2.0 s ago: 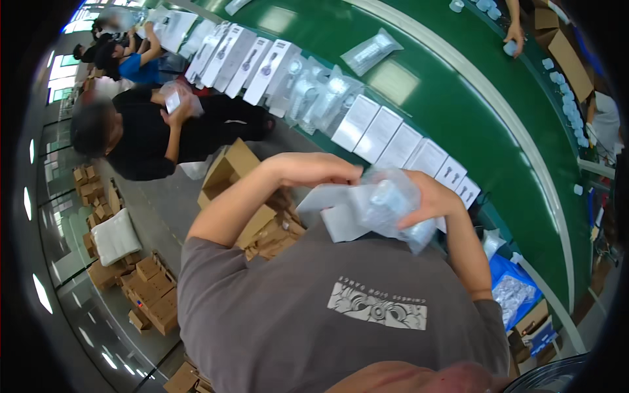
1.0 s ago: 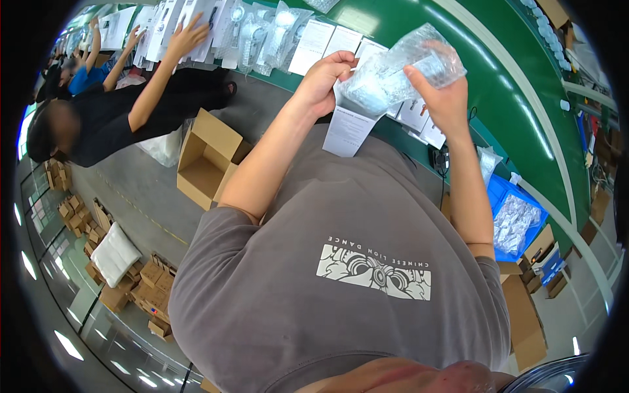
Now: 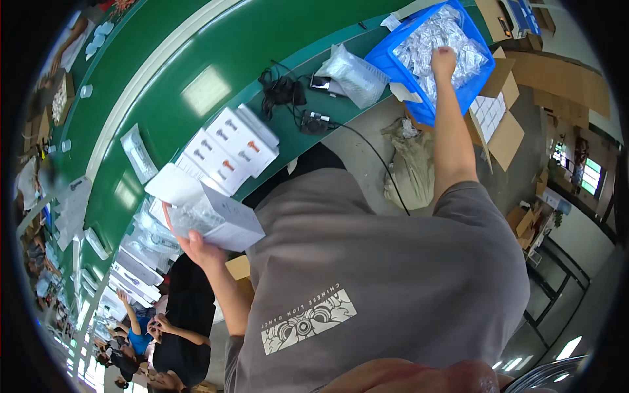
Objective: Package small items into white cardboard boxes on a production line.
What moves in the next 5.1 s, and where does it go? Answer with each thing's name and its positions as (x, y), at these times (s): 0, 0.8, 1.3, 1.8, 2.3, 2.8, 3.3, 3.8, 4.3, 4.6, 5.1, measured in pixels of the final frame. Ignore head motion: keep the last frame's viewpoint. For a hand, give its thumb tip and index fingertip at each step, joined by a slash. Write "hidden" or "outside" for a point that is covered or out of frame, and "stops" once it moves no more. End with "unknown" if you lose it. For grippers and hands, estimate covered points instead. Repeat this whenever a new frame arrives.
white product box: (221, 218) (278, 172) (290, 186) (282, 195) (280, 203) (289, 199) (284, 199) (280, 192) (167, 246) (177, 206) (174, 205)
bubble-wrapped handheld fan: (197, 214) (263, 149) hidden hidden hidden hidden hidden hidden hidden hidden hidden
bubble-wrapped handheld fan: (138, 153) (138, 153) (138, 153) (138, 153) (138, 153) (138, 153) (138, 153) (138, 153) (138, 153) (138, 153) (195, 84)
small clear bag with cable: hidden (434, 64) (281, 139) (264, 164) hidden hidden hidden hidden hidden hidden hidden
left hand: (189, 232)/(170, 205) (257, 157)/(223, 138) (283, 157)/(244, 133) (270, 170)/(235, 147) (271, 183)/(255, 164) (295, 184)/(273, 168) (286, 177)/(259, 163) (292, 179)/(254, 158) (156, 223)/(134, 232) (175, 207)/(157, 211) (146, 269)/(136, 280)
right hand: (423, 45)/(426, 44) (427, 59)/(425, 60) (294, 111)/(284, 110) (275, 156)/(263, 156) (275, 160)/(268, 163) (246, 128)/(242, 127) (268, 164)/(255, 163) (290, 173)/(271, 174) (279, 85)/(275, 85) (192, 92)/(171, 107) (193, 90)/(179, 95)

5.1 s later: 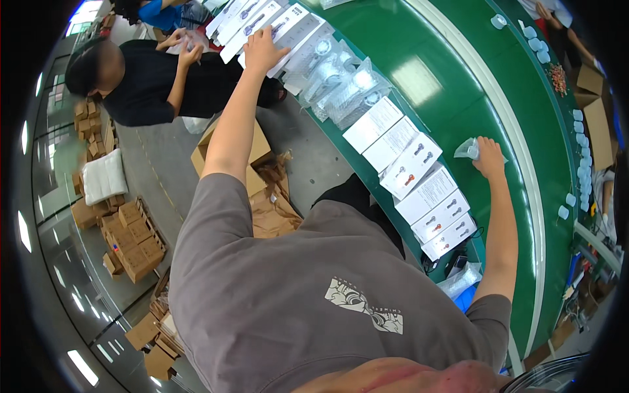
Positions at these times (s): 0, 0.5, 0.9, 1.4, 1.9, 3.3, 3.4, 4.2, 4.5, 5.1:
white product box: (278, 37) (357, 117) (392, 193) (394, 230) (394, 235) (417, 267) (418, 267) (418, 266) (414, 271) (411, 263)
bubble-wrapped handheld fan: (477, 150) (440, 270) (383, 319) (411, 371) (472, 324) hidden hidden hidden hidden hidden
left hand: (285, 47)/(268, 28) (345, 126)/(334, 106) (375, 179)/(382, 191) (413, 234)/(407, 221) (436, 243)/(440, 230) (465, 284)/(463, 269) (463, 285)/(462, 270) (456, 277)/(458, 263) (454, 283)/(458, 266) (433, 275)/(443, 266)
right hand: (479, 158)/(479, 144) (470, 219)/(480, 152) (409, 241)/(420, 203) (486, 249)/(505, 233) (449, 273)/(467, 261) (468, 307)/(471, 302) (467, 305)/(470, 300) (458, 304)/(465, 297) (437, 304)/(445, 295) (441, 290)/(442, 283)

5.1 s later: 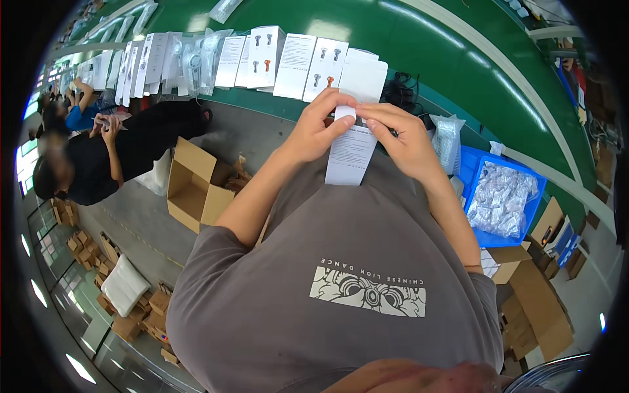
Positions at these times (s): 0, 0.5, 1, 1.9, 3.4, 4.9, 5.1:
white product box: (351, 145) (354, 148) (355, 147) (276, 126) (245, 54) stops
white product box: hidden hidden hidden hidden (149, 49) (233, 110) (245, 110)
bubble-wrapped handheld fan: (226, 9) (226, 9) hidden hidden outside (149, 51) (184, 45)
left hand: (348, 117)/(355, 103) (363, 132)/(364, 119) (374, 133)/(367, 111) (290, 129)/(267, 83) (151, 69)/(137, 71) (221, 60)/(241, 46) (239, 67)/(253, 51)
right hand: (371, 125)/(366, 118) (392, 98)/(390, 94) (379, 112)/(372, 98) (323, 116)/(304, 98) (285, 5)/outside (250, 28)/(269, 4) (242, 71)/(255, 44)

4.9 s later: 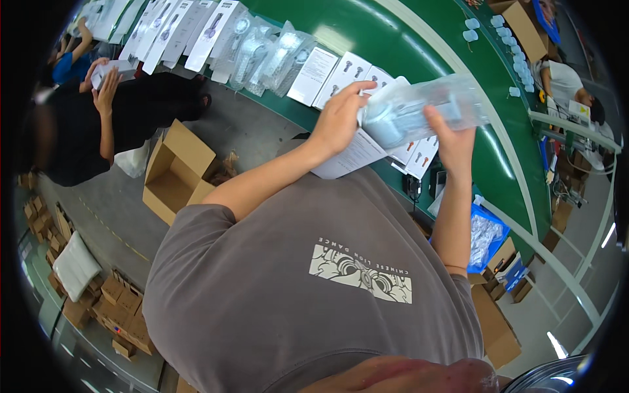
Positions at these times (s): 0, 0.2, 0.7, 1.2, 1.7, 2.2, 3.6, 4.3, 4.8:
white product box: (352, 152) (357, 154) (397, 164) (421, 198) (438, 209) (432, 223) (425, 231) stops
bubble-wrapped handheld fan: (421, 110) (400, 110) (411, 146) (429, 186) (453, 190) hidden hidden hidden hidden
small clear bag with cable: hidden hidden hidden hidden (494, 227) (452, 205) hidden hidden hidden
left hand: (359, 97)/(375, 89) (367, 110)/(374, 95) (412, 151)/(408, 118) (433, 186)/(435, 160) (456, 189)/(457, 167) (453, 198)/(450, 177) (433, 220)/(433, 202) (435, 223)/(436, 201) (430, 216)/(434, 203)
right hand: (427, 106)/(439, 88) (386, 127)/(398, 103) (463, 185)/(465, 173) (452, 203)/(453, 208) (489, 228)/(493, 222) (455, 210)/(455, 204) (445, 219)/(443, 209) (443, 222)/(447, 211) (442, 222)/(445, 216)

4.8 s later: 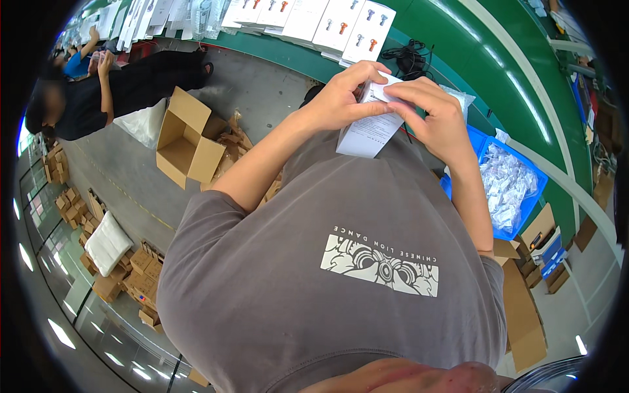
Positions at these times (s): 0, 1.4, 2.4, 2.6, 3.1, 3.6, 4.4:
white product box: (374, 120) (381, 106) (310, 53) (292, 48) (241, 23) (240, 23) (219, 1)
left hand: (384, 107)/(384, 87) (394, 118)/(394, 55) (332, 68)/(320, 16) (316, 60)/(305, 8) (257, 31)/outside (257, 30)/outside outside
right hand: (394, 106)/(392, 92) (401, 77)/(397, 68) (333, 48)/(327, 35) (321, 43)/(315, 27) (267, 10)/outside (265, 14)/(262, 5) outside

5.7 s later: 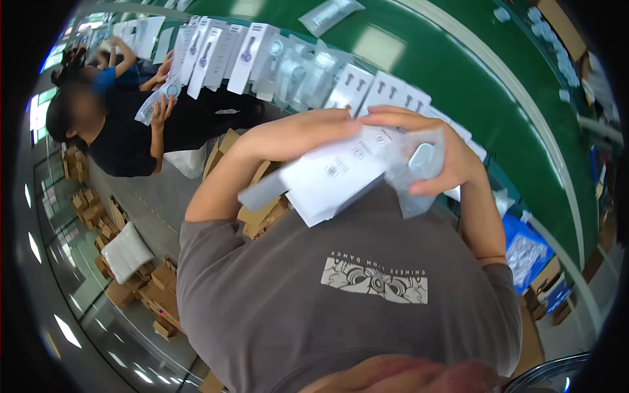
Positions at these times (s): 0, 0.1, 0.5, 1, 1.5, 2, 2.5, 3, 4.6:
white product box: (332, 175) (357, 180) (460, 223) (497, 267) (483, 259) (466, 241) (468, 238) (497, 269) (485, 269)
bubble-wrapped handheld fan: (417, 169) (437, 200) (457, 235) (548, 254) (495, 235) (476, 215) (477, 209) (507, 238) hidden
small clear bag with cable: hidden hidden hidden hidden hidden hidden (513, 251) (538, 260) hidden
left hand: (356, 136)/(351, 141) (347, 138)/(370, 157) (454, 224)/(463, 181) (510, 235)/(510, 224) (507, 231)/(506, 221) (494, 226)/(492, 214) (495, 220)/(492, 208) (512, 238)/(512, 227) (486, 254)/(492, 235)
right hand: (411, 190)/(395, 146) (431, 208)/(412, 172) (468, 208)/(455, 201) (566, 260)/(565, 246) (500, 257)/(499, 244) (522, 231)/(527, 234) (511, 253)/(511, 252) (538, 271)/(542, 267) (495, 251)/(496, 243)

